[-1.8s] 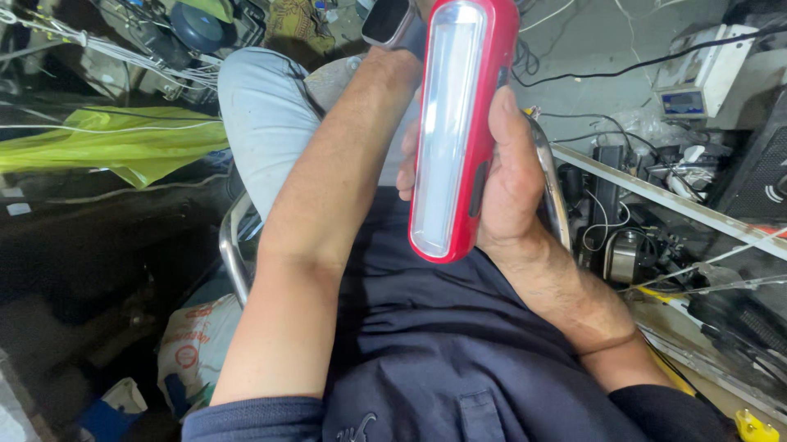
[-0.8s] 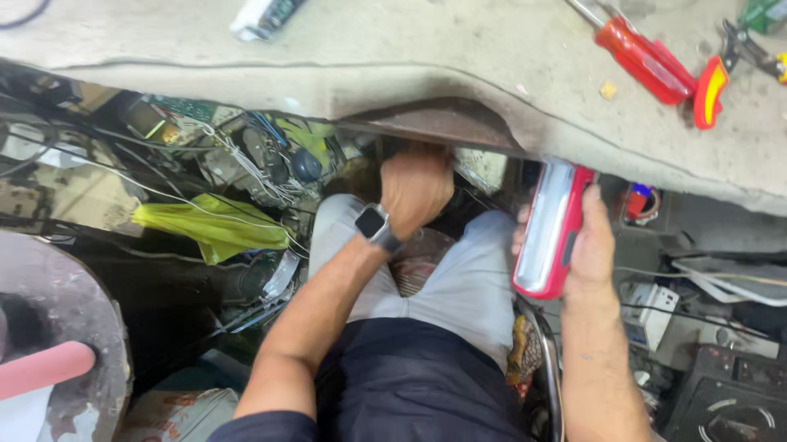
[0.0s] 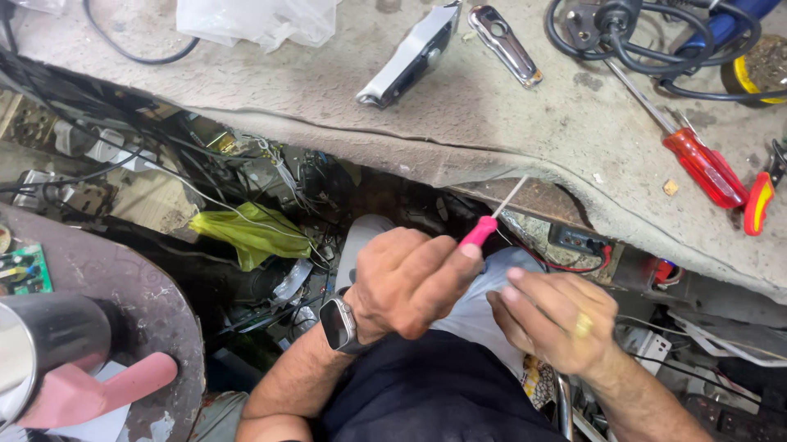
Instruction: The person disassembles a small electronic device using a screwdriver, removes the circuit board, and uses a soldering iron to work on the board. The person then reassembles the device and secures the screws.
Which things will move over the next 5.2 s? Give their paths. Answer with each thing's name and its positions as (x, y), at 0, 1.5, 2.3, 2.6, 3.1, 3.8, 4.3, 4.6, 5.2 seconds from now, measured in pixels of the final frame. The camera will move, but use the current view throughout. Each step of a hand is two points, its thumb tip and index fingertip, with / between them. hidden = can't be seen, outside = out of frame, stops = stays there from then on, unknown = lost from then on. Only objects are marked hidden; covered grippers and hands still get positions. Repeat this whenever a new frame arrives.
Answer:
small pink-handled screwdriver: (487, 226) (604, 13) (493, 62) (505, 33) (493, 48) (532, 108) hidden hidden hidden
black and silver hair trimmer: (411, 58) (432, 56) (445, 70) (449, 75) (450, 78) (476, 73) (478, 73) (481, 73) (482, 81)
left hand: (461, 262)/(463, 249) (449, 69)/(448, 47) (463, 90)/(450, 67) (471, 97)/(458, 61) (468, 101)/(457, 51) (491, 93)/(453, 77) (484, 103)/(456, 79) (479, 97)/(454, 77) (474, 103)/(451, 78)
right hand: (501, 280)/(515, 277) (617, 23)/outside (481, 81)/(505, 39) (490, 59)/outside (500, 64)/(532, 37) (523, 119)/(515, 98) (518, 111)/(501, 81) (515, 113)/(502, 73) (524, 115)/(506, 75)

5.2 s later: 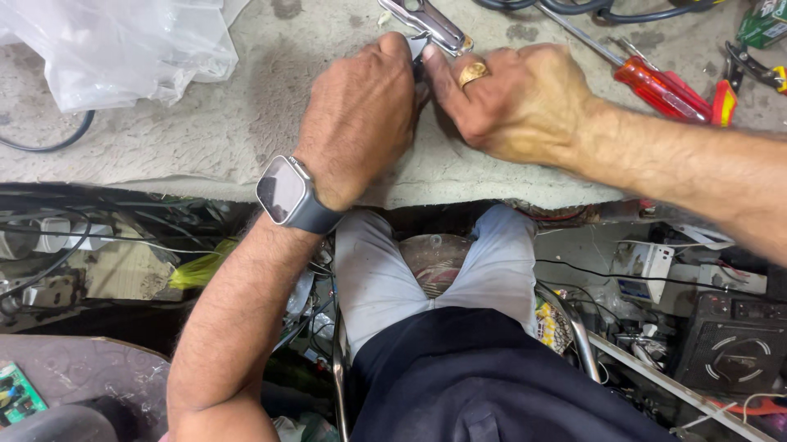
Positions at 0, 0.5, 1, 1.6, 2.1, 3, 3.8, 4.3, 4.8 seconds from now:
small pink-handled screwdriver: hidden (441, 74) (520, 95) (495, 97) (458, 77) hidden outside outside outside
black and silver hair trimmer: (417, 61) (385, 52) (393, 60) (398, 63) (403, 67) (416, 69) (399, 51) (393, 59) (393, 73)
left hand: (416, 87)/(385, 68) (414, 64)/(385, 44) (433, 82)/(424, 48) (432, 88)/(423, 45) (433, 90)/(420, 46) (440, 96)/(403, 58) (426, 85)/(410, 66) (404, 102)/(389, 61) (405, 105)/(387, 44)
right hand: (469, 88)/(440, 52) (473, 98)/(465, 70) (494, 104)/(524, 71) (477, 107)/(498, 79) (474, 104)/(488, 92) (477, 97)/(448, 63) outside (420, 34)/outside (419, 27)/outside

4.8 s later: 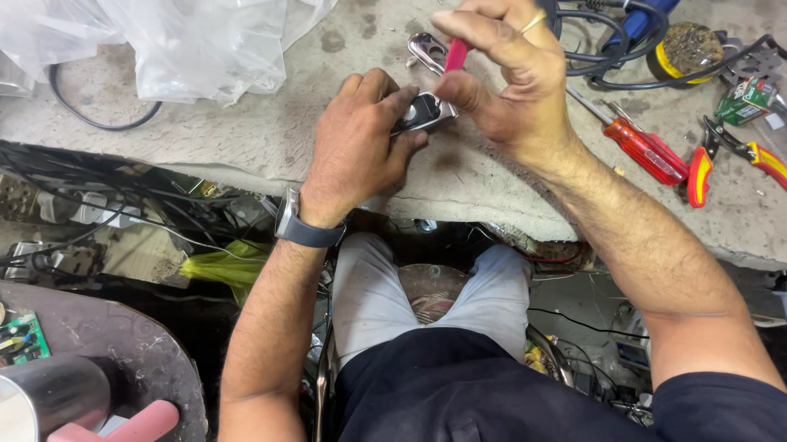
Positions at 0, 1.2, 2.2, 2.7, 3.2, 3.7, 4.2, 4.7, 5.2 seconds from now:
small pink-handled screwdriver: (455, 59) (467, 77) (458, 57) (488, 50) (468, 81) (457, 61) (460, 67) (487, 78) (488, 121)
black and silver hair trimmer: (416, 113) (421, 113) (420, 109) (420, 124) (422, 127) (424, 119) (428, 123) (436, 118) (434, 83)
left hand: (422, 141)/(414, 90) (432, 141)/(421, 92) (437, 133)/(421, 88) (437, 152)/(428, 98) (436, 156)/(430, 99) (439, 145)/(430, 97) (439, 150)/(429, 105) (435, 143)/(430, 95) (425, 115)/(412, 77)
right hand: (441, 79)/(445, 26) (455, 74)/(462, 40) (450, 71)/(452, 11) (470, 65)/(498, 15) (451, 94)/(473, 57) (442, 46)/(474, 5) (463, 49)/(482, 25) (469, 83)/(492, 57) (481, 131)/(480, 100)

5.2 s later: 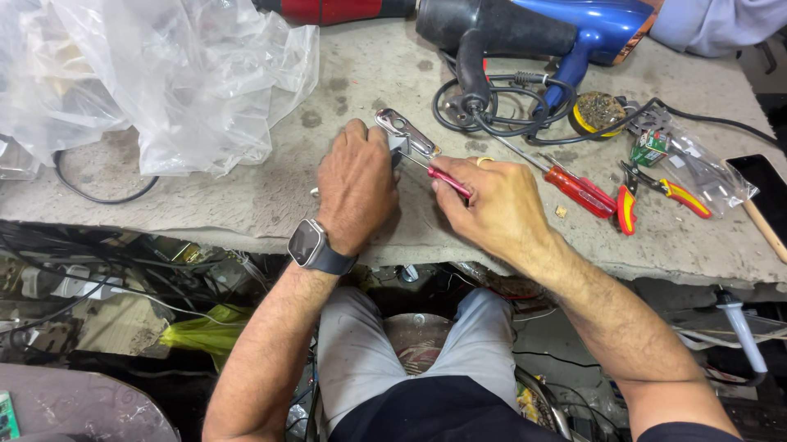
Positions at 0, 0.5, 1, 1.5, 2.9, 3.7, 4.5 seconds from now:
small pink-handled screwdriver: (443, 178) (444, 168) (423, 154) (430, 160) (371, 157) (366, 161) (357, 189)
black and silver hair trimmer: (396, 150) (390, 141) (400, 144) (392, 157) (366, 146) (358, 144) (335, 169)
left hand: (391, 176)/(377, 146) (402, 157)/(382, 127) (397, 169)/(390, 118) (402, 175)/(391, 126) (314, 97)/(354, 119) (315, 105)/(357, 121) (298, 149)/(344, 151)
right hand: (438, 186)/(434, 161) (428, 155)/(410, 146) (430, 157)/(413, 147) (422, 171)/(417, 159) (382, 176)/(378, 159) (376, 177)/(371, 153) (368, 191)/(356, 189)

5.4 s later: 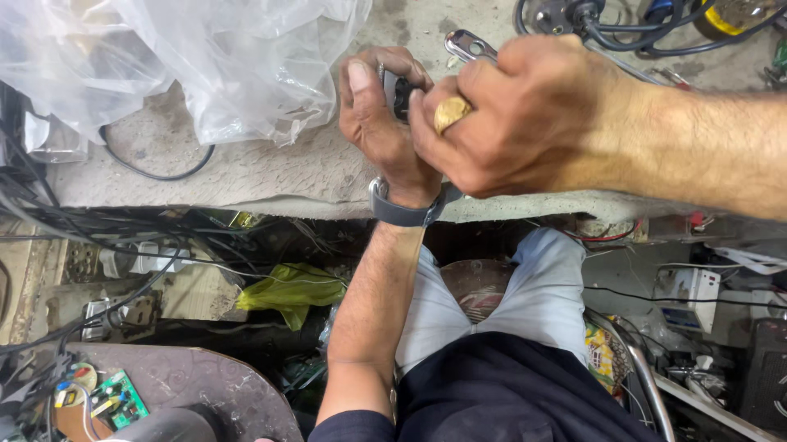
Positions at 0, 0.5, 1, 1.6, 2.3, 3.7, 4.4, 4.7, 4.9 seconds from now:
small pink-handled screwdriver: (420, 74) (408, 34) (404, 39) (412, 32) (411, 33) (408, 33) (523, 60) (504, 83) (489, 98)
black and silver hair trimmer: (398, 96) (404, 78) (414, 99) (416, 96) (416, 96) (416, 97) (418, 102) stops
left hand: (347, 71)/(399, 75) (339, 50)/(388, 52) (344, 62)/(380, 62) (346, 59)/(380, 61) (346, 58)/(384, 61) (340, 55)/(382, 58) (336, 55)/(392, 58) (342, 53)/(398, 60) (344, 52)/(398, 57)
right hand: (436, 119)/(427, 86) outside (422, 6)/(402, 17) outside/(408, 12) outside/(421, 28) (423, 10)/(422, 36) (516, 72)/(562, 14) (495, 96)/(534, 52) (478, 107)/(507, 78)

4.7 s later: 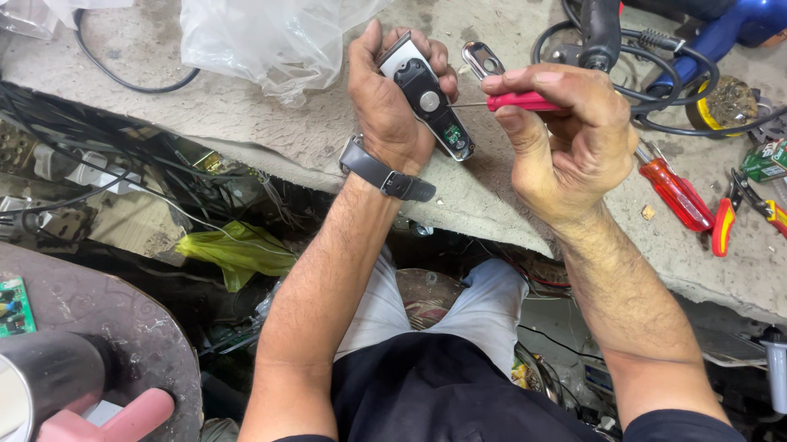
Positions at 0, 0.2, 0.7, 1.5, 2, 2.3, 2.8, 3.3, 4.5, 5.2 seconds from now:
small pink-handled screwdriver: (510, 103) (492, 113) (503, 121) (497, 78) (493, 46) (480, 45) (477, 38) (468, 52) (477, 37) (489, 19)
black and silver hair trimmer: (428, 99) (430, 98) (443, 100) (426, 101) (421, 85) (424, 91) (420, 92) (418, 93) (419, 86) (423, 83)
left hand: (365, 25)/(418, 51) (368, 24)/(418, 48) (391, 33)/(444, 69) (382, 44)/(417, 74) (354, 16)/(398, 48) (352, 17)/(394, 51) (346, 17)/(388, 50) (343, 22)/(388, 55) (346, 8)/(389, 44) (351, 11)/(392, 40)
right hand: (498, 113)/(546, 82) (479, 118)/(514, 98) (511, 139)/(505, 115) (483, 137)/(475, 103) (468, 38)/(482, 20) (464, 36)/outside (472, 37)/outside (496, 24)/(487, 27) (493, 5)/outside (500, 10)/outside

